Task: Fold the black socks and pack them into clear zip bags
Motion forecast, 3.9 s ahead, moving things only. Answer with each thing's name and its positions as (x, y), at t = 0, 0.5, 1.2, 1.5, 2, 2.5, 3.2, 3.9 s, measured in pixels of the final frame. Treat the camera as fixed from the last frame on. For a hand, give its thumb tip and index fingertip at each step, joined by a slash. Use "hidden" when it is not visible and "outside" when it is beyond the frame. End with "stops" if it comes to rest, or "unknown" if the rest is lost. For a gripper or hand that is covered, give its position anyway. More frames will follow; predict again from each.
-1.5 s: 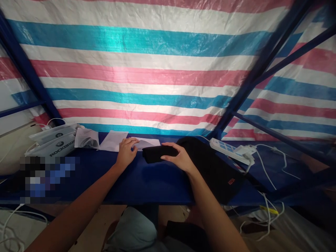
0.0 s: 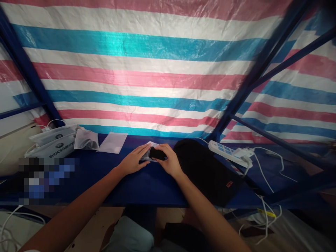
folded black socks: (158, 153) (154, 154) (156, 153) (153, 152) (150, 150) (144, 147) (142, 147) (153, 146)
clear zip bag: (149, 151) (145, 153) (148, 151) (147, 148) (147, 147) (144, 144) (143, 145) (153, 146)
left hand: (149, 163)/(152, 146) (145, 161)/(151, 147) (147, 158)/(153, 154) (140, 150)/(144, 148) (141, 153)/(146, 151) (149, 160)/(156, 154) (151, 159)/(155, 156) (137, 146)/(138, 146)
right hand: (154, 158)/(155, 149) (160, 159)/(156, 148) (157, 156)/(153, 148) (155, 160)/(156, 146) (159, 156)/(155, 150) (159, 152)/(156, 150) (156, 156)/(155, 152) (170, 146)/(175, 144)

